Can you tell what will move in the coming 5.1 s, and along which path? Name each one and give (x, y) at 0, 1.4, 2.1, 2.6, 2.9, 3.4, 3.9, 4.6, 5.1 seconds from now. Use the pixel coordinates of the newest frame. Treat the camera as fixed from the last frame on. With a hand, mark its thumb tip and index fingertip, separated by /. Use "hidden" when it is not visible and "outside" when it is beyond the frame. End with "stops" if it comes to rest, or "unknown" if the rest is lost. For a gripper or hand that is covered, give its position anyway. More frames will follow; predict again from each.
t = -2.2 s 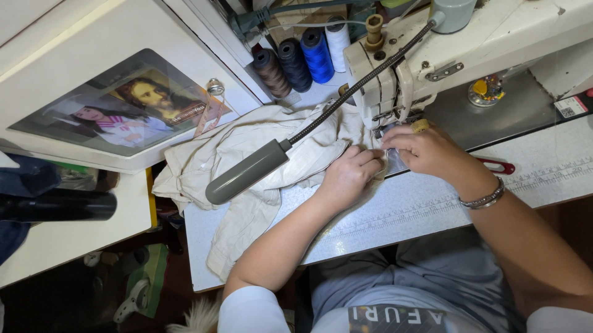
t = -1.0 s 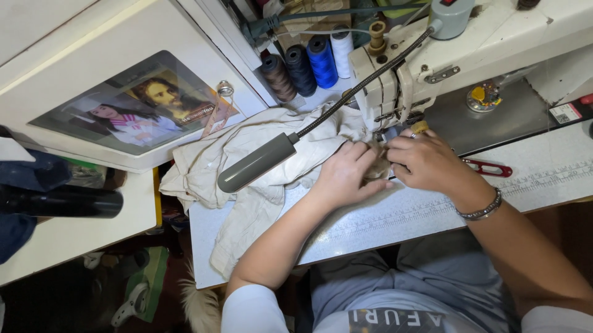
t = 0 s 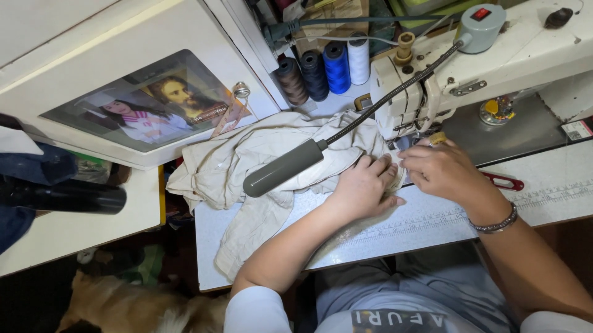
cream fabric garment: (285, 176) (287, 174) (279, 172) (279, 161) (285, 155) (283, 160) (283, 180) (291, 194) (293, 201)
left hand: (401, 202)/(395, 168) (400, 188)/(388, 155) (248, 181)/(247, 179) (301, 131)/(292, 94) (313, 143)/(308, 132) (287, 184)/(285, 170) (294, 237)/(301, 210) (331, 243)/(326, 247) (358, 265)/(353, 266)
right hand: (412, 168)/(411, 173) (414, 159)/(403, 156) (377, 179)/(373, 169) (382, 181)/(384, 170) (363, 186)/(363, 164) (349, 196)/(344, 163) (340, 236)/(326, 212) (365, 245)/(355, 229) (343, 204)/(332, 184)

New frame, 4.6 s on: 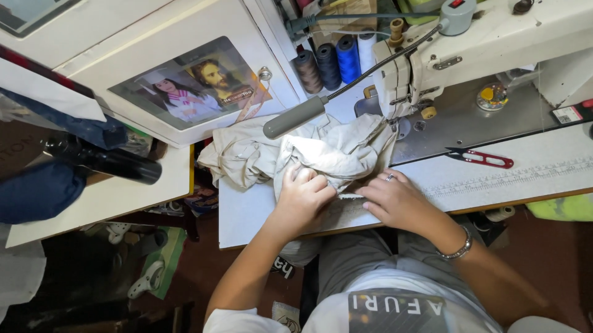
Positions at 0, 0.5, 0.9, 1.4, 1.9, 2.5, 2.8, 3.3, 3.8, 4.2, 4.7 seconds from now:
cream fabric garment: (301, 157) (303, 165) (299, 162) (297, 163) (294, 158) (291, 160) (291, 158) stops
left hand: (332, 196)/(328, 199) (356, 218)/(352, 221) (339, 204)/(340, 203) (337, 182)/(308, 145) (313, 160)/(303, 142) (379, 166)/(374, 157) (374, 161)/(372, 158) (377, 162)/(377, 151) (386, 166)/(377, 160) (381, 167)/(376, 164) (378, 161)/(371, 162)
right hand: (364, 206)/(356, 193) (347, 171)/(338, 154) (318, 190)/(301, 169) (398, 153)/(385, 146) (401, 168)/(381, 160) (399, 139)/(389, 132) (397, 135)/(388, 134) (395, 142)/(389, 141) (394, 141)/(395, 140) stops

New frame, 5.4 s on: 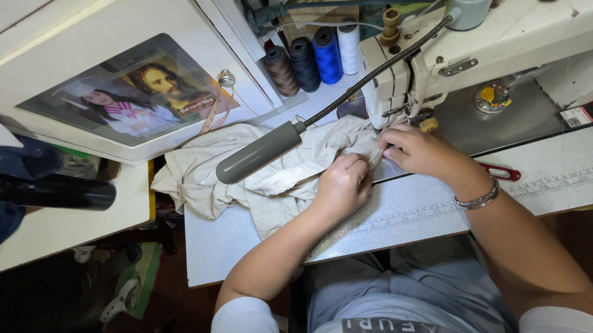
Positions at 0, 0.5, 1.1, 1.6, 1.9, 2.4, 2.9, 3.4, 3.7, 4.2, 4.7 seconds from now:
cream fabric garment: (265, 172) (265, 171) (265, 171) (266, 170) (267, 171) (273, 172) (274, 174) (284, 186) (283, 184) (276, 183) (275, 182)
left hand: (366, 173)/(363, 179) (368, 170)/(363, 175) (364, 168)/(365, 175) (365, 165)/(367, 163) (371, 166)/(373, 166) (374, 169)/(380, 170) (345, 175)/(342, 167) (359, 220)/(363, 221) (381, 184)/(385, 181) (374, 197)/(375, 161) (389, 192)/(383, 170)
right hand: (385, 150)/(383, 149) (381, 153)/(376, 149) (384, 154)/(385, 155) (380, 155)/(377, 157) (390, 160)/(386, 167) (402, 177)/(393, 176) (401, 173)/(391, 173) (404, 178)/(388, 175) (404, 182)/(394, 180) (405, 157)/(392, 151) (406, 151)/(396, 148)

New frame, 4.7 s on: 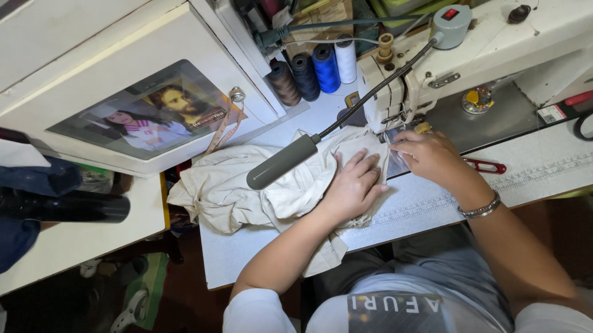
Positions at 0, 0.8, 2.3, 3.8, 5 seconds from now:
left hand: (389, 190)/(382, 171) (381, 179)/(377, 175) (380, 196)/(377, 192) (370, 186)/(370, 183) (360, 167)/(363, 164)
right hand: (402, 152)/(393, 150) (389, 149)/(382, 142) (392, 149)/(389, 147) (386, 157)/(384, 157) (377, 157)/(380, 157)

